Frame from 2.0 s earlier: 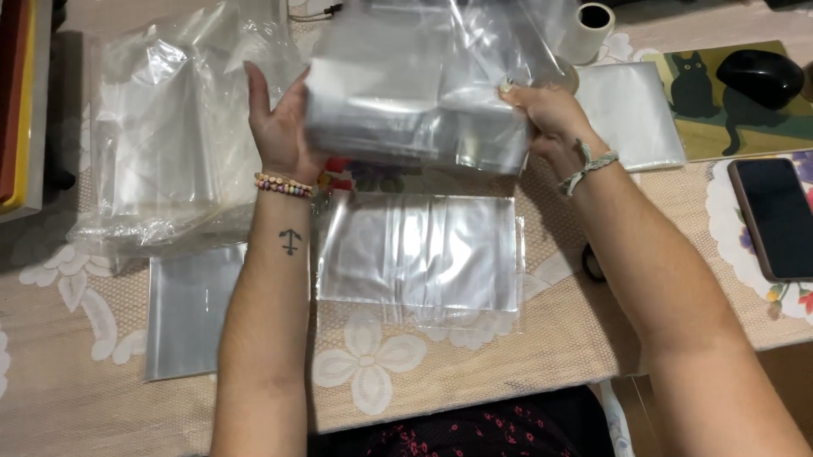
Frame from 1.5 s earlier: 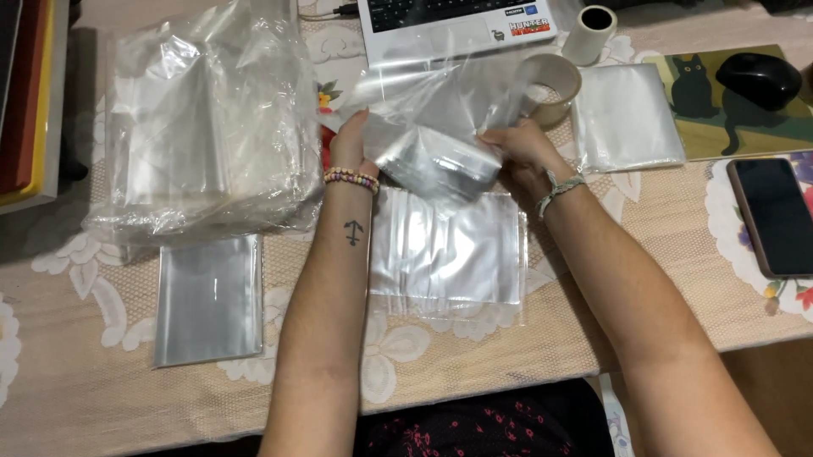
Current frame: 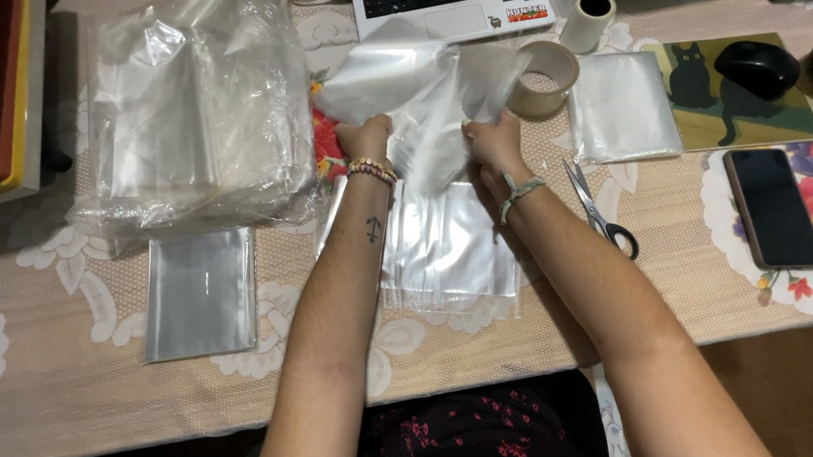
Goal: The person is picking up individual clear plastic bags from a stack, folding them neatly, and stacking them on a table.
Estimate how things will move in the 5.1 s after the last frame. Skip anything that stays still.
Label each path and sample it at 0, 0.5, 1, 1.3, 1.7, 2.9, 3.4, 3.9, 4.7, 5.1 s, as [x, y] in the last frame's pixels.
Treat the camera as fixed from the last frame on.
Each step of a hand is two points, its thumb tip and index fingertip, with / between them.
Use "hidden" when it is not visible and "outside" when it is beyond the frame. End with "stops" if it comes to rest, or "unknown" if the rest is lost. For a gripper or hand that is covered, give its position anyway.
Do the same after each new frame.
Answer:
thick stack of wide clear plastic bags: [422, 104] [441, 91] [438, 87] [443, 73] [436, 97] [429, 120] [423, 125] [418, 120] stops
left hand: [389, 128]/[352, 123] [377, 120]/[355, 94] [389, 109]/[386, 106] [379, 84]/[377, 79] [383, 98]/[358, 63] [357, 120]/[374, 122] [343, 143]/[370, 137] [356, 177]/[380, 146] [374, 172]/[378, 159] [445, 279]/[430, 209]
right hand: [461, 121]/[483, 110] [503, 90]/[505, 93] [519, 77]/[517, 97] [511, 80]/[518, 103] [486, 119]/[519, 92] [485, 112]/[471, 111] [489, 121]/[470, 117] [452, 132]/[440, 110] [453, 164]/[435, 155] [482, 223]/[478, 189]

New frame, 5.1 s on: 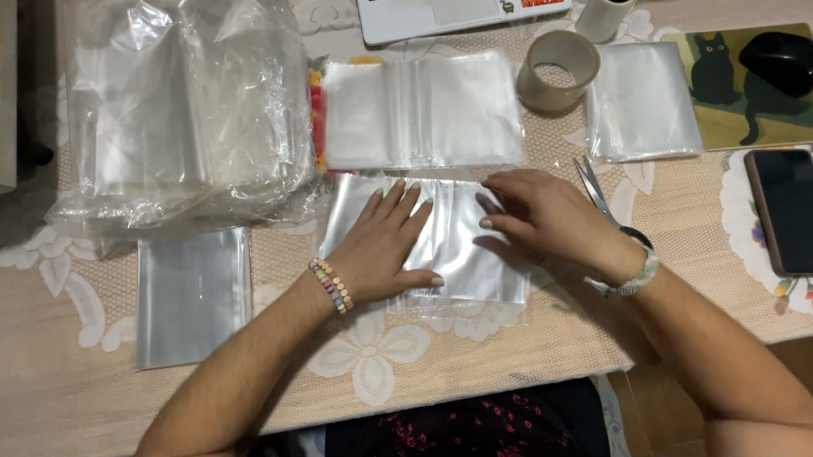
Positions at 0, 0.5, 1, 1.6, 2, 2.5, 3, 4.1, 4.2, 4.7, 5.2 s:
thin stack of wide clear plastic bags: [426, 241] [428, 259] [421, 271] [409, 256] stops
left hand: [447, 283]/[431, 208] [430, 268]/[416, 201] [425, 272]/[407, 209] [485, 325]/[484, 285] [464, 302]/[454, 300] [449, 305]/[442, 291] [445, 295]/[432, 284] [433, 277]/[437, 266] [433, 272]/[432, 262] [420, 260]/[392, 203] [449, 285]/[448, 264]
right hand: [486, 224]/[482, 188] [492, 245]/[494, 190] [473, 233]/[466, 200] [475, 213]/[475, 181] [480, 211]/[481, 175] [503, 218]/[505, 204] [485, 285]/[472, 250] [454, 266]/[449, 225] [463, 272]/[465, 227] [464, 275]/[461, 270] [465, 245]/[462, 248]

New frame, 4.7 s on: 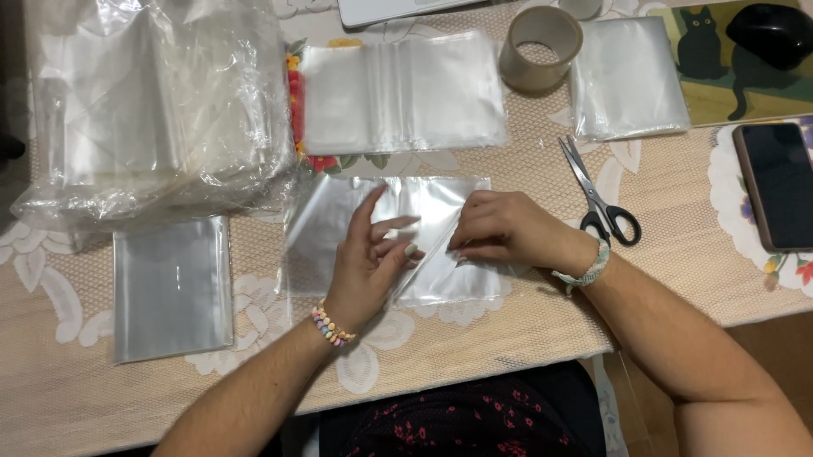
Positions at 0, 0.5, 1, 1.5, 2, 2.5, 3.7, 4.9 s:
thin stack of wide clear plastic bags: [394, 239] [392, 237] [392, 235] [388, 237] [386, 238] [385, 240] [385, 249] [379, 247]
left hand: [406, 243]/[376, 185] [435, 268]/[435, 246] [404, 242]/[425, 212] [450, 284]/[443, 260] [413, 251]/[424, 215] [448, 288]/[442, 259] [411, 260]/[454, 268] [428, 264]/[453, 259]
right hand: [451, 258]/[448, 253] [452, 228]/[450, 231] [485, 278]/[468, 256] [453, 251]/[451, 248] [481, 279]/[468, 258] [459, 250]/[463, 248] [461, 259]/[464, 257] [465, 266]/[468, 260]

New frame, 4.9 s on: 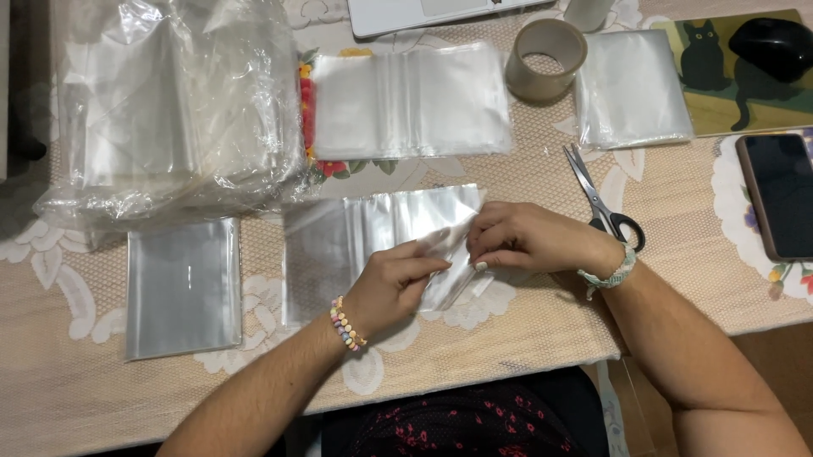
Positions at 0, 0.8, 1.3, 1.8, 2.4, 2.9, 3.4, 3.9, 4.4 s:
thin stack of wide clear plastic bags: [386, 250] [384, 251] [390, 256] [385, 254] [371, 253] [373, 254] [381, 249] [390, 247] [407, 243]
left hand: [433, 268]/[458, 263] [444, 267]/[439, 258] [419, 266]/[463, 254] [456, 286]/[457, 268] [445, 269]/[431, 259] [403, 223]/[400, 226] [420, 244]/[415, 248] [461, 259]/[447, 261] [500, 347]/[528, 264]
right hand: [471, 270]/[473, 264] [473, 271]/[476, 245] [473, 252]/[470, 250] [463, 247]/[464, 245] [484, 208]/[478, 200] [494, 210]/[479, 196] [490, 197]/[475, 183] [498, 184]/[504, 136] [485, 215]/[477, 211]

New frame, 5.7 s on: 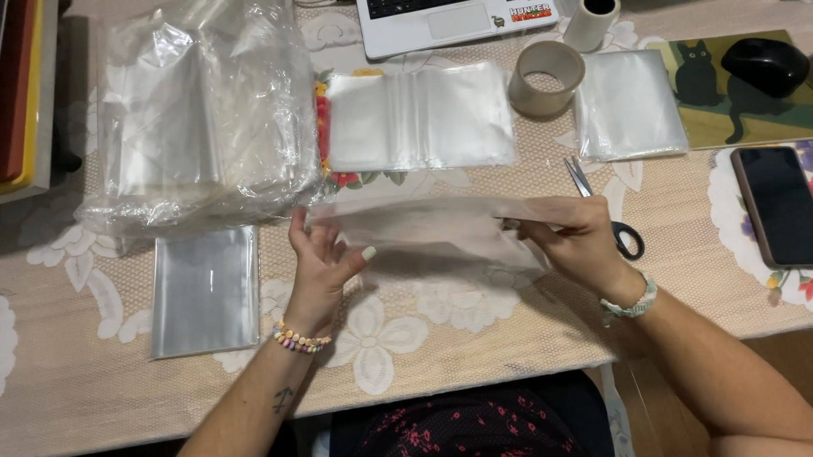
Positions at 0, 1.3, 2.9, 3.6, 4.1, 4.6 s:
thin stack of wide clear plastic bags: [432, 235] [426, 117] [418, 120] stops
small stack of folded clear plastic bags: [206, 292] [206, 292] [228, 299] [392, 268] [384, 269] [372, 272]
left hand: [377, 255]/[300, 215] [350, 154]/[352, 133] [193, 287]/[187, 287] [386, 222]/[391, 215] [399, 289]/[382, 224] [394, 288]/[396, 242]
right hand: [505, 219]/[504, 220] [493, 125]/[488, 136] [367, 450]/outside [423, 260]/[413, 223] [413, 251]/[414, 249] [412, 246]/[403, 228]

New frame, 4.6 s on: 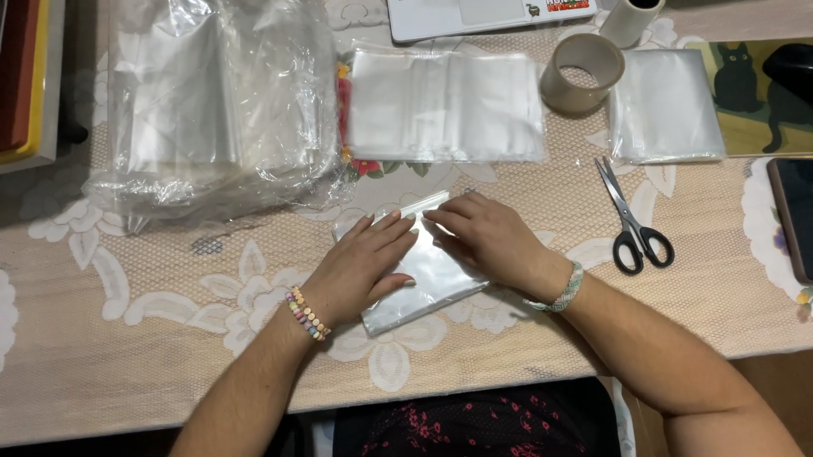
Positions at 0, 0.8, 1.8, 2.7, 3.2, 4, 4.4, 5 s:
small stack of folded clear plastic bags: [410, 264] [411, 282] [442, 262] [428, 291] [428, 298] [429, 303] [419, 315] [429, 312]
left hand: [415, 280]/[418, 232] [388, 233]/[393, 239] [396, 257]/[414, 222] [390, 245]/[398, 199] [393, 262]/[399, 189] [402, 264]/[411, 198] [401, 268]/[420, 211] [446, 233]/[468, 190]
right hand: [436, 238]/[427, 218] [424, 251]/[416, 231] [445, 220]/[433, 213] [419, 275]/[407, 287] [439, 257]/[440, 264] [438, 279]/[441, 277] [456, 269]/[458, 263] [492, 255]/[504, 226]

